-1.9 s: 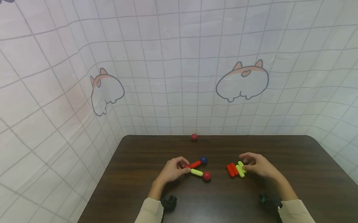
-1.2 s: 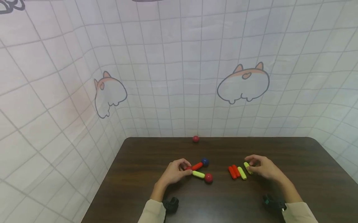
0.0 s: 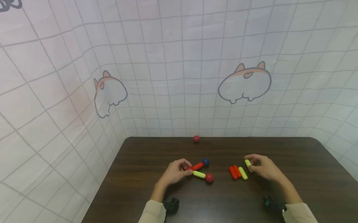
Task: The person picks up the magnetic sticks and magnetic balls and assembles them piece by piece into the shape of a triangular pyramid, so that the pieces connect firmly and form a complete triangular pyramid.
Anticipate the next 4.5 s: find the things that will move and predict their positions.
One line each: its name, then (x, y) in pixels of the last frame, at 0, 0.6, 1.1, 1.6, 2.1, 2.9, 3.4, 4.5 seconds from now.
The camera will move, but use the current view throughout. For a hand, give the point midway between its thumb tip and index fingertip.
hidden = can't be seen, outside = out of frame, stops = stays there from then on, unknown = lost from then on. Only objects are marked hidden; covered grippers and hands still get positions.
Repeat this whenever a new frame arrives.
yellow magnetic stick: (249, 165) (246, 161) (240, 160) (230, 161) (218, 164) (209, 166) (208, 167) (208, 169)
right hand: (243, 161) (240, 157) (236, 155) (227, 157) (215, 160) (206, 161) (205, 163) (206, 165)

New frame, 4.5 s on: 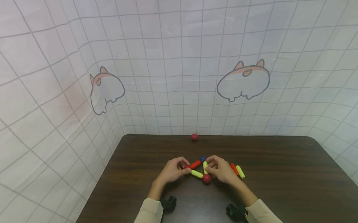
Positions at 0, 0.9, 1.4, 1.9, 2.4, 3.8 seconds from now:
yellow magnetic stick: (205, 168) (204, 165) (203, 163) stops
right hand: (204, 163) (205, 164) (206, 166) (209, 162) (230, 151) (238, 164)

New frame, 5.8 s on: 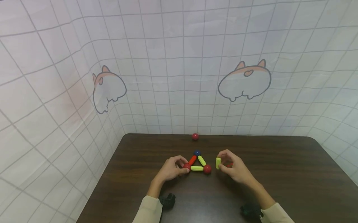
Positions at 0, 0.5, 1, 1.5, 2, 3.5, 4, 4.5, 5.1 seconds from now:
yellow magnetic stick: (202, 160) (202, 161) (202, 161) (202, 161) (202, 164) (202, 170) (201, 170) (198, 168) (196, 166)
yellow magnetic stick: (218, 163) (209, 162) (208, 163) (208, 163) (204, 168) (196, 171) (193, 168) (188, 162) (186, 160)
right hand: (216, 159) (207, 159) (206, 160) (207, 161) (203, 165) (206, 167) (205, 166) (219, 156) (231, 158)

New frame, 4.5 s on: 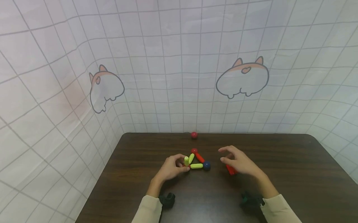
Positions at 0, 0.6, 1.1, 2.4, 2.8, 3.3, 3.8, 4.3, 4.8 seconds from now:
red magnetic stick: (235, 170) (235, 170) (236, 166) (235, 159) (233, 158) (226, 158) (216, 159) (208, 158) (206, 158)
right hand: (218, 154) (229, 156) (231, 160) (231, 157) (229, 155) (222, 155) (214, 156) (206, 156) (203, 156)

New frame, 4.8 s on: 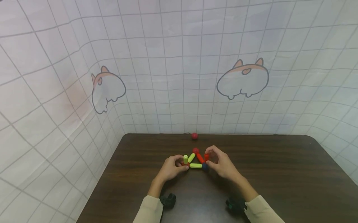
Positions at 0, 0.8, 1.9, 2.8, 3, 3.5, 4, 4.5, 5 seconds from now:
yellow magnetic stick: (196, 165) (196, 166) (190, 169) (191, 165) (192, 163) (193, 161) stops
yellow magnetic stick: (186, 159) (186, 159) (186, 155) (190, 151) (191, 151) (192, 149) (194, 146) stops
red magnetic stick: (207, 158) (207, 159) (195, 172) (194, 168) (194, 168) (194, 166) (191, 162) stops
red magnetic stick: hidden hidden hidden (231, 168) (230, 168) (225, 159) (222, 153) (217, 153) (212, 157)
right hand: (204, 156) (204, 158) (200, 165) (225, 164) (225, 164) (222, 155) (218, 151) (213, 151) (208, 154)

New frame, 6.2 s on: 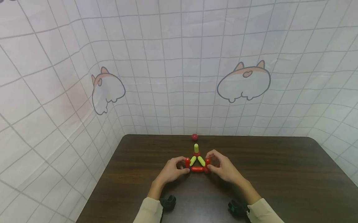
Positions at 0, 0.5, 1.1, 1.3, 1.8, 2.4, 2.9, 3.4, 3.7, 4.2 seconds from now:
yellow magnetic stick: (196, 149) (196, 148) (197, 148) (197, 148) (197, 148) (197, 148) (197, 148) (198, 149) (201, 150) (204, 156)
red magnetic stick: (208, 162) (207, 162) (207, 162) (206, 162) (204, 162) (201, 161) (202, 161) (202, 162) (200, 165) (195, 169)
right hand: (205, 161) (205, 160) (204, 163) (204, 163) (203, 163) (202, 163) (202, 163) (202, 164) (200, 168) (206, 160)

